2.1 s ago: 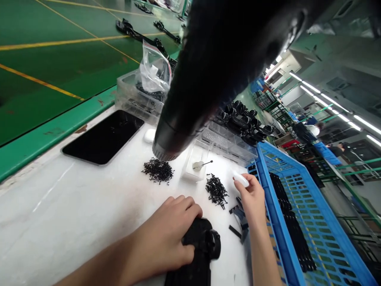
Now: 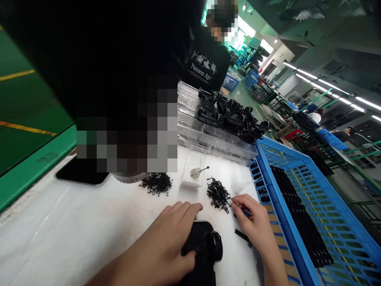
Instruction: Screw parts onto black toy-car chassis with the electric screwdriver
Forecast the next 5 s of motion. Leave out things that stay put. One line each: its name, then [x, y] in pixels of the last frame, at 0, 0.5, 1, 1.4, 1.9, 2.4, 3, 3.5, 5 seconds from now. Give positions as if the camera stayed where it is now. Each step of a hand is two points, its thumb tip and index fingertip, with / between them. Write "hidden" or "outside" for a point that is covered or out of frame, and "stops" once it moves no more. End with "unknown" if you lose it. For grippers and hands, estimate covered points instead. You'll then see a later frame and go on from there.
black toy-car chassis: [200, 261] [187, 260] [186, 269] stops
thin metal applicator pick: [203, 170] [203, 170] [203, 173] [225, 191] [214, 207] [213, 208] [229, 195] [200, 173] [197, 175]
left hand: [188, 256]/[203, 215] [179, 238]/[194, 198] [182, 243]/[193, 201] [184, 243]/[190, 210] [184, 242]/[191, 216] [183, 241]/[192, 215] [182, 241]/[193, 212] [181, 243]/[192, 214] [181, 247]/[191, 218]
right hand: [234, 205]/[231, 206] [241, 185]/[243, 171] [202, 172]/[206, 163] [235, 194]/[232, 192] [218, 209]/[216, 210] [220, 207]/[218, 208] [235, 196]/[233, 197] [208, 169]/[206, 174] [203, 170]/[201, 170]

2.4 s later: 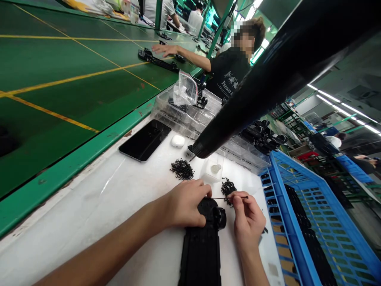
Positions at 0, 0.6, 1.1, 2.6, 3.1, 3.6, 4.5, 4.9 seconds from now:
black toy-car chassis: [201, 245] [202, 246] [202, 246] [202, 244] [203, 250] [208, 252] [210, 246] [209, 253]
thin metal applicator pick: [229, 198] [247, 187] [222, 166] [219, 168] [224, 166] stops
left hand: [202, 220]/[209, 202] [200, 220]/[210, 200] [200, 221]/[209, 201] [200, 224]/[209, 204] [202, 200]/[208, 201] [205, 195]/[208, 199] [206, 198]/[210, 192] [206, 199]/[210, 195]
right hand: [236, 198]/[234, 199] [253, 188]/[250, 189] [230, 163]/[227, 168] [225, 164]/[223, 165] [216, 200]/[210, 198] [217, 201]/[212, 203] [218, 210]/[215, 217] [217, 208]/[214, 211]

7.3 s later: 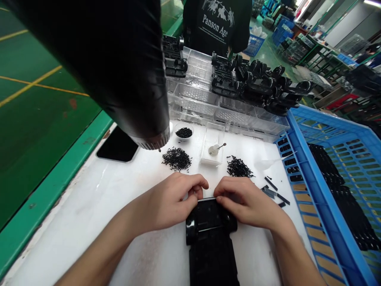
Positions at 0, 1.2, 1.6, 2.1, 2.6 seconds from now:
left hand: [197, 194]/[207, 197] [196, 196]/[207, 196] [198, 196]/[210, 191] [198, 197]/[210, 195] [202, 205]/[209, 195]
right hand: [221, 199]/[220, 203] [220, 199]/[219, 203] [222, 198]/[221, 203] [222, 198]/[221, 203] [214, 192]/[212, 196]

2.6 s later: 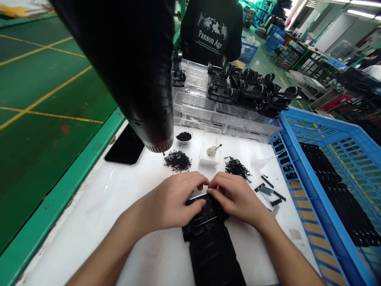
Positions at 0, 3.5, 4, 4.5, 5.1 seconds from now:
black toy-car chassis: [213, 245] hidden [197, 235] [218, 243] [210, 249]
right hand: [213, 190]/[211, 193] [268, 193]/[262, 179] [242, 191]/[234, 194] [222, 210]/[222, 212] [189, 264]/[190, 248]

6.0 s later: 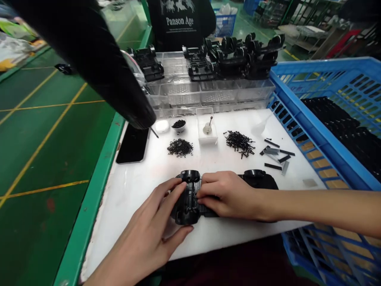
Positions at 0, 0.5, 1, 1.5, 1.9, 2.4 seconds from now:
left hand: [184, 221]/[186, 185] [189, 214]/[190, 190] [189, 212]/[191, 191] [188, 211]/[191, 193] [187, 212]/[194, 194] [187, 211]/[195, 197]
right hand: [203, 200]/[201, 203] [203, 195]/[201, 199] [205, 196]/[205, 201] [209, 194]/[209, 199] [211, 202]/[215, 208] [219, 194]/[211, 196]

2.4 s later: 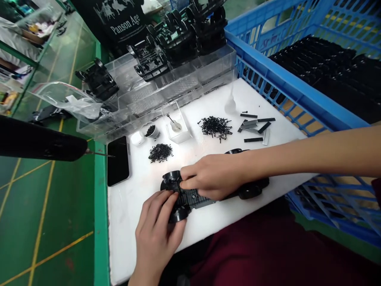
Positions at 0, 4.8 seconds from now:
black toy-car chassis: [211, 185] [206, 161]
left hand: [177, 211]/[179, 198] [162, 149]/[163, 152]

